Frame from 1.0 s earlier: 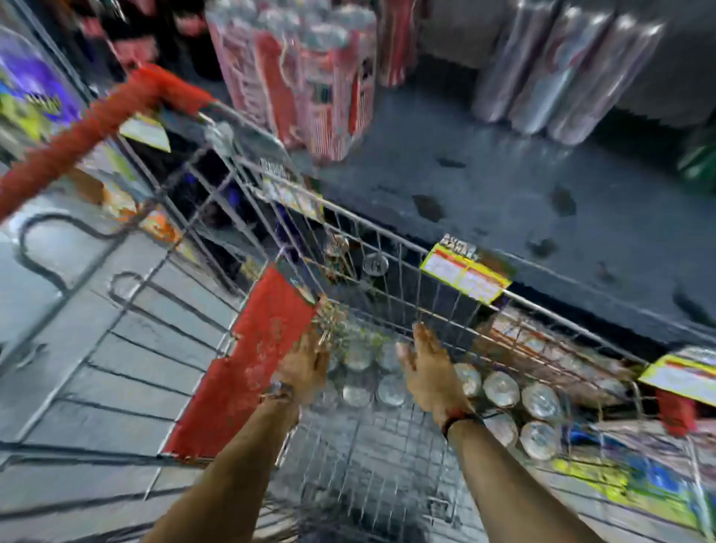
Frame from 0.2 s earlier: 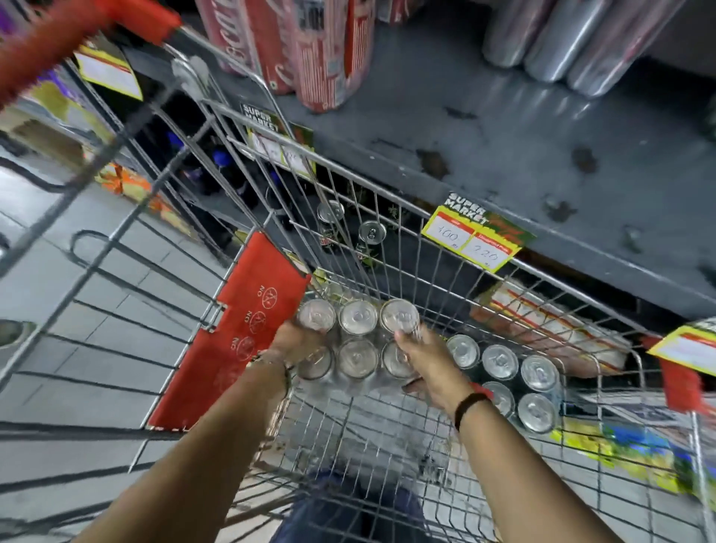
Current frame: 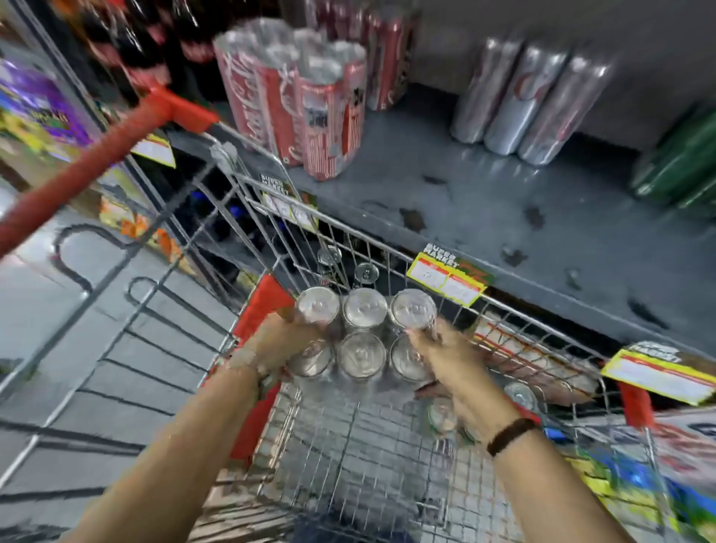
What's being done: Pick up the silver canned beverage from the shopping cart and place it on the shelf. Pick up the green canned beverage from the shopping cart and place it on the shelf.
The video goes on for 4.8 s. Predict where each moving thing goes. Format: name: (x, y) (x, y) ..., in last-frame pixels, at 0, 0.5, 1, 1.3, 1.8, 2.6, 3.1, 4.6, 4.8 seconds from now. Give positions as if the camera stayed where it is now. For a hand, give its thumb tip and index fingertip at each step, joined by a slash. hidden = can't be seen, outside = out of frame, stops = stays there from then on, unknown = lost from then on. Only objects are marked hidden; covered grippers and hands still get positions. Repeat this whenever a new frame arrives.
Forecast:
silver Diet Coke six-pack: (364, 341) (449, 163) (483, 148) (472, 149) stops
green can six-pack: (481, 412) (481, 412) (481, 412) (481, 412) (483, 407) (704, 325) outside outside outside
left hand: (324, 322)/(315, 327) (411, 106)/(396, 112) (448, 84)/(452, 85) (417, 252)/(421, 255) (464, 406)/(445, 385) (671, 273)/(614, 257) outside/(690, 165) (650, 314)/(629, 268) (648, 312)/(627, 268)
right hand: (407, 324)/(406, 321) (533, 116)/(524, 131) (585, 106)/(564, 120) (554, 344)/(538, 359) (497, 399)/(502, 399) outside outside outside outside

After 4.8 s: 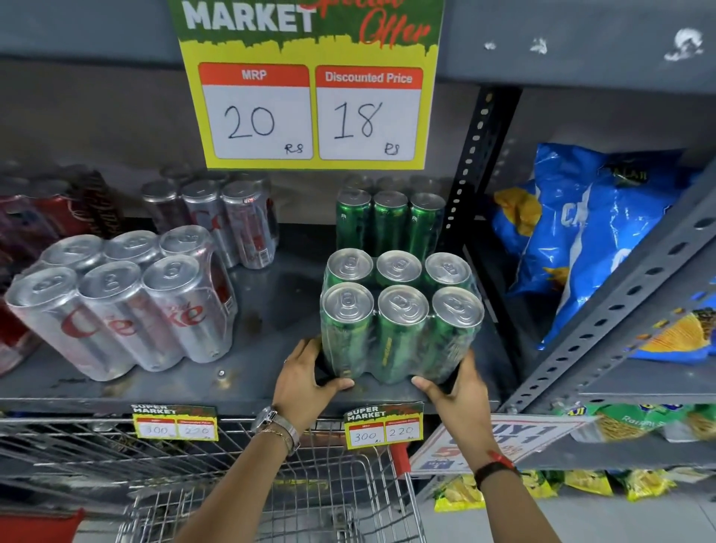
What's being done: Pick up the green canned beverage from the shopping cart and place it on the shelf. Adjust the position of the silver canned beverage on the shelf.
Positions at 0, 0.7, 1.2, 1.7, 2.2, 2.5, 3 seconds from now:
silver Diet Coke six-pack: (129, 302) (129, 302) (149, 299) (166, 307) stops
left hand: (351, 380)/(328, 346) (277, 387)/(255, 347) (120, 375)/(89, 329) (132, 382)/(111, 345) (132, 381)/(111, 352) (133, 379)/(115, 349) (131, 382)/(117, 347)
right hand: (410, 380)/(444, 341) (407, 375)/(442, 347) (176, 354)/(217, 314) (177, 382)/(230, 332) (181, 376)/(228, 334) (187, 375)/(231, 341) (185, 379)/(228, 346)

